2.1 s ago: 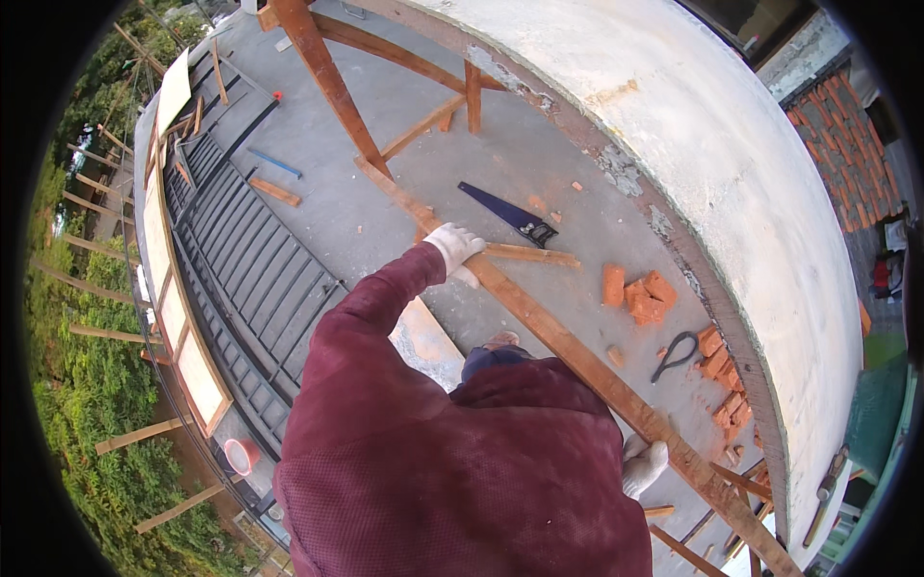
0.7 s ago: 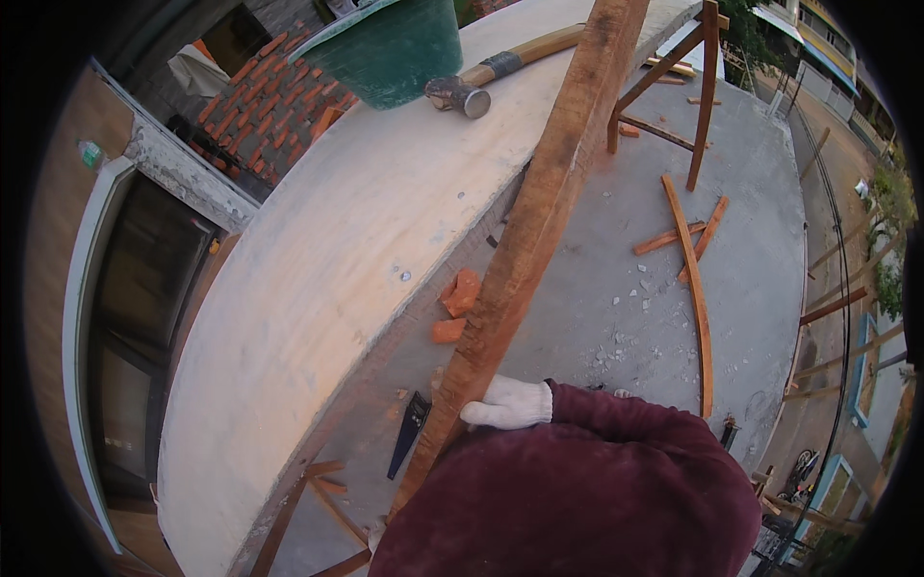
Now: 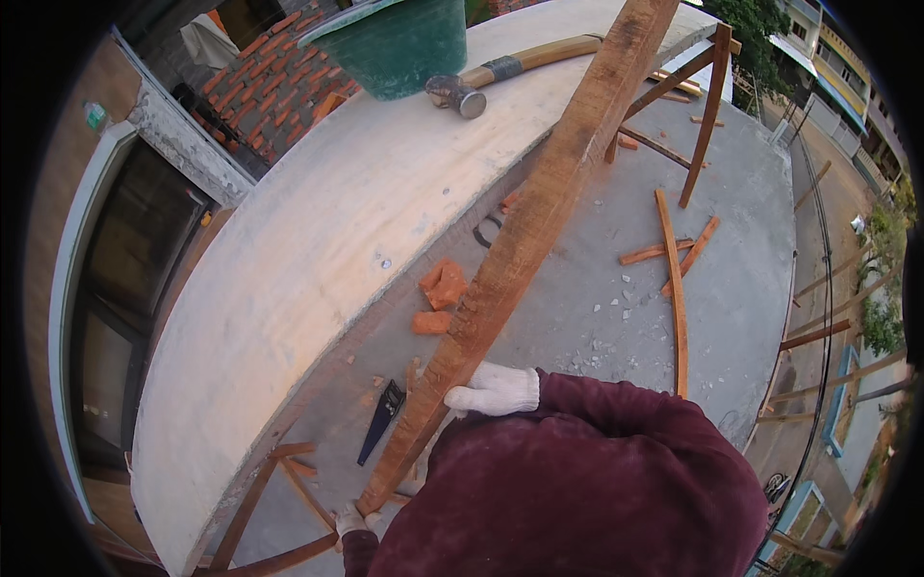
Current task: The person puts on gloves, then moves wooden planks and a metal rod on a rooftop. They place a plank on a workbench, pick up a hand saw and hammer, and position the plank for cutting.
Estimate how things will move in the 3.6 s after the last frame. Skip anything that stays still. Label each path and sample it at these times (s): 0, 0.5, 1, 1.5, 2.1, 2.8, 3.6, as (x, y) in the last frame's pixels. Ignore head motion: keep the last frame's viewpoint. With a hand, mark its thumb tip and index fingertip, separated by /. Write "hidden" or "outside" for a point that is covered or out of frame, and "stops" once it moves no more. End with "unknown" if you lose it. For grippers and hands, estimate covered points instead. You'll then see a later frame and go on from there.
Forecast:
long wooden plank: (517, 260) (521, 299) (440, 403) (542, 273) (559, 245) (642, 168) (601, 228)
green plastic basin: (397, 43) (397, 43) (397, 43) (397, 43) (394, 39) (258, 169) (332, 154)
left hand: (378, 514)/(353, 504) (395, 521)/(355, 506) (365, 487)/(376, 483) (350, 445)/(351, 438) (408, 443)/(415, 420) (401, 452)/(412, 428) (399, 467)/(403, 440)
right hand: (443, 401)/(430, 394) (461, 391)/(447, 382) (498, 318)/(485, 294) (471, 403)/(451, 373) (389, 34)/outside (219, 129)/(258, 91) unknown

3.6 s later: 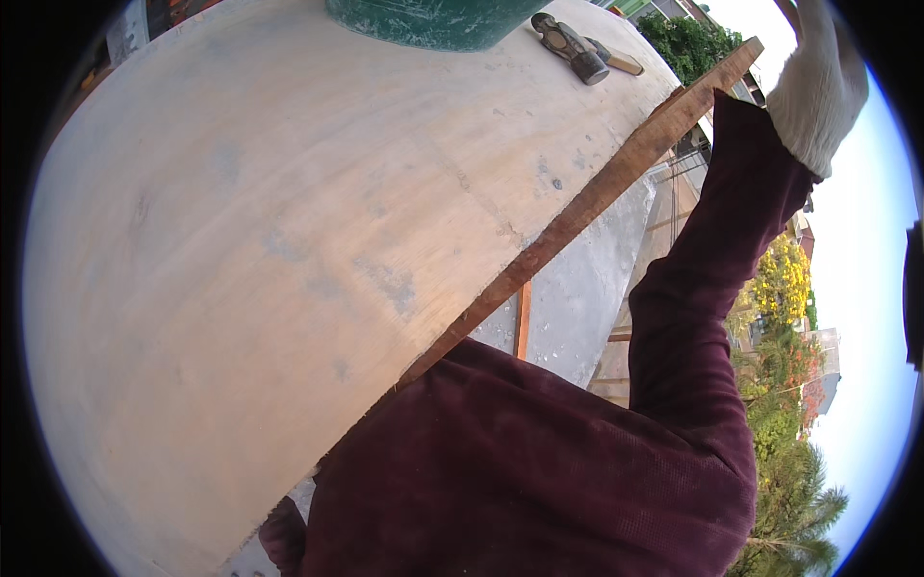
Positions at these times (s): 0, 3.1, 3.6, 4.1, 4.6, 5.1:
long wooden plank: (577, 216) (709, 351) (794, 475) stops
hand saw with black handle: (217, 375) (217, 375) (217, 375) (217, 375) (217, 375) (219, 350)
left hand: (324, 447)/(313, 409) (450, 482)/(456, 487) (406, 500)/(401, 493) (419, 516)/(414, 509) (434, 468)/(428, 483) (422, 476)/(412, 489)

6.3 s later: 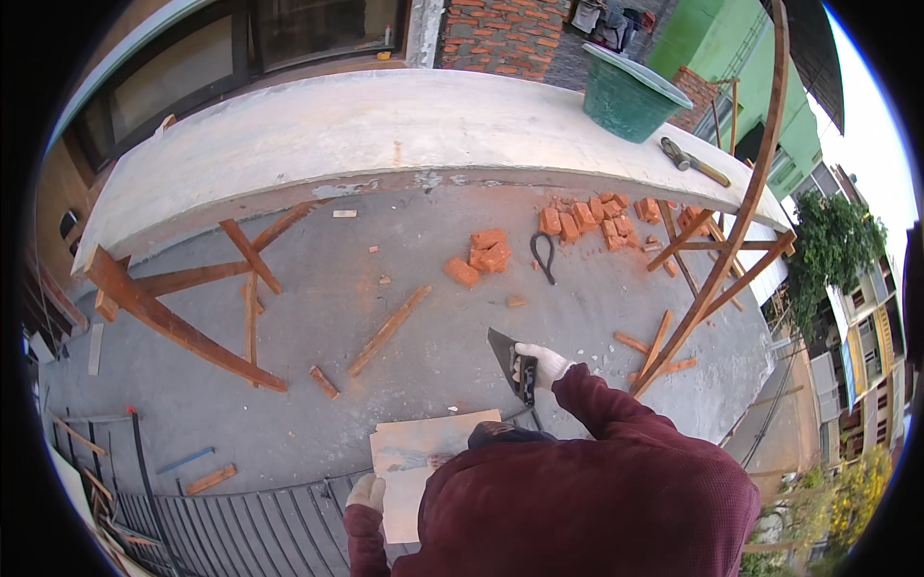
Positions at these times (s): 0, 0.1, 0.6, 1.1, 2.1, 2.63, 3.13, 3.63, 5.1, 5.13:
hand saw with black handle: (513, 364) (536, 376) (616, 452) (752, 378) (668, 270) (689, 267) (659, 285) (623, 266) (596, 272) (601, 271)
left hand: (380, 482)/(372, 476) (353, 470)/(345, 464) (415, 403)/(415, 391) (643, 209)/(639, 192) (676, 172)/(649, 164) (678, 190)/(658, 177) (674, 184)/(652, 172) (656, 174)/(641, 161) (671, 149)/(645, 156) (672, 148)/(647, 157)
right hand: (516, 353)/(517, 363) (531, 377)/(534, 381) (611, 466)/(617, 463) (709, 446)/(715, 445) (683, 351)/(689, 341) (681, 349)/(704, 321) (667, 361)/(682, 332) (654, 346)/(669, 326) (652, 358)/(664, 337) (659, 362)/(672, 341)

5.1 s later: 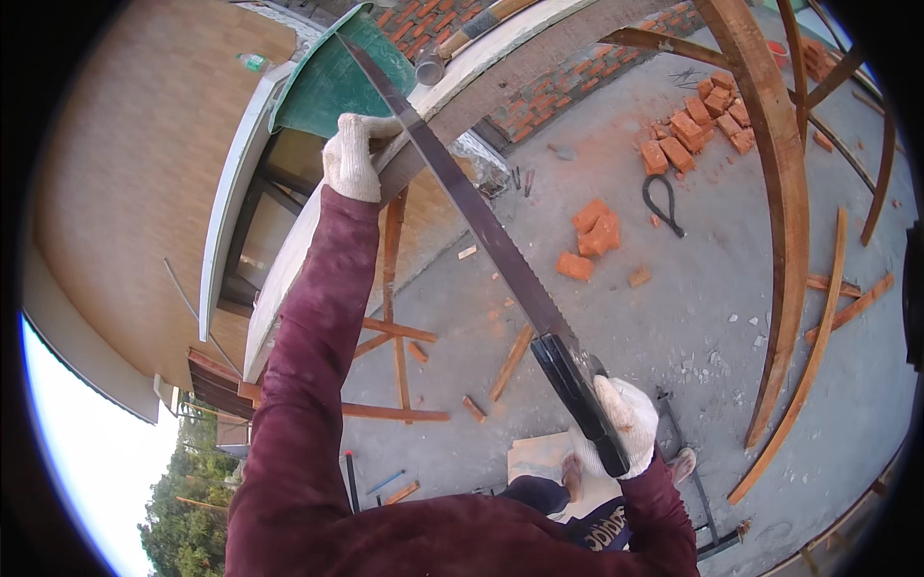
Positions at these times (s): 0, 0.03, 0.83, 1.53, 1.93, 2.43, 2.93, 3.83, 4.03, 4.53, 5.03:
hand saw with black handle: (517, 274) (517, 272) (521, 182) (567, 287) (574, 266) (560, 153) (542, 152) (778, 225) (714, 155) (581, 128) (579, 194)
left hand: (347, 113)/(391, 122) (342, 114)/(392, 121) (386, 115)/(405, 127) (366, 117)/(391, 124) (397, 129)/(410, 132) (401, 133)/(406, 130) (386, 127)/(399, 130) (379, 105)/(410, 122) (415, 103)/(426, 112) (402, 126)/(409, 129) (361, 124)/(387, 136)
right hand: (579, 415)/(587, 378) (577, 429)/(587, 392) (583, 314)/(588, 265) (620, 432)/(633, 410) (628, 465)/(651, 445) (613, 295)/(625, 236) (589, 271)/(597, 225) (697, 538)/(701, 503) (699, 427)/(719, 374) (643, 264)/(649, 226) (658, 316)/(658, 292)

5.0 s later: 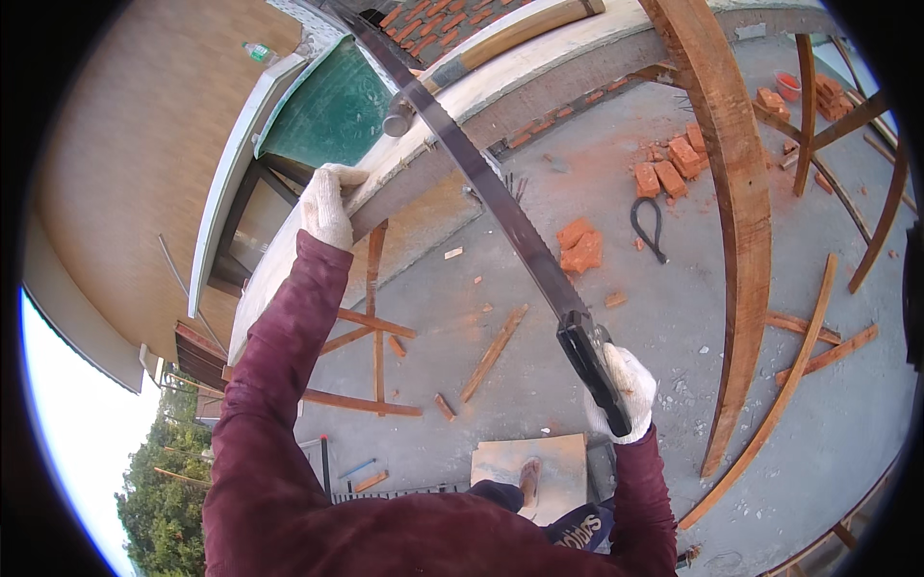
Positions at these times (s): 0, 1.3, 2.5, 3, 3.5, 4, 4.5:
hand saw with black handle: (531, 252) (464, 234) (499, 232) (511, 250) (546, 338) (515, 213) (552, 289)
left hand: (333, 171)/(360, 178) (326, 142)/(371, 168) (320, 138)/(378, 161) (307, 151)/(368, 172) (311, 150)/(372, 171) (318, 148)/(374, 172) (309, 152)/(366, 173)
right hand: (592, 375)/(593, 354) (530, 350)/(519, 309) (550, 371)/(560, 330) (550, 371)/(554, 342) (570, 490)/(573, 472) (549, 361)/(580, 304) (579, 386)/(576, 362)

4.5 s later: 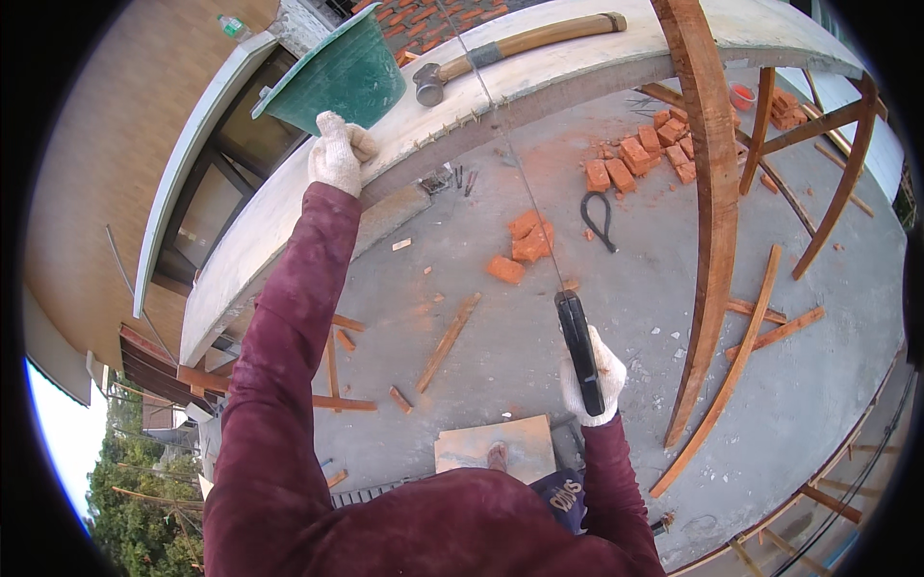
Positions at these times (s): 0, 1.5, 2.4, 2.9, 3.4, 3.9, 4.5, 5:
hand saw with black handle: (552, 260) (263, 210) stops
hammer with wooden handle: (502, 52) (502, 52) (546, 121) outside (439, 3) (465, 106) (523, 228) (480, 260)
left hand: (319, 115)/(368, 145) (363, 315)/(348, 280) (391, 166)/(373, 137) (414, 205)/(398, 138) (423, 208)/(402, 134) (417, 212)/(408, 136) (400, 197)/(405, 139) (391, 199)/(399, 140)
right hand: (579, 347)/(575, 325) (460, 6)/(428, 1) (497, 172)/(552, 103) (385, 52)/outside (399, 60)/(449, 8) (413, 127)/(452, 80) (468, 176)/(474, 172) (430, 181)/(442, 176)

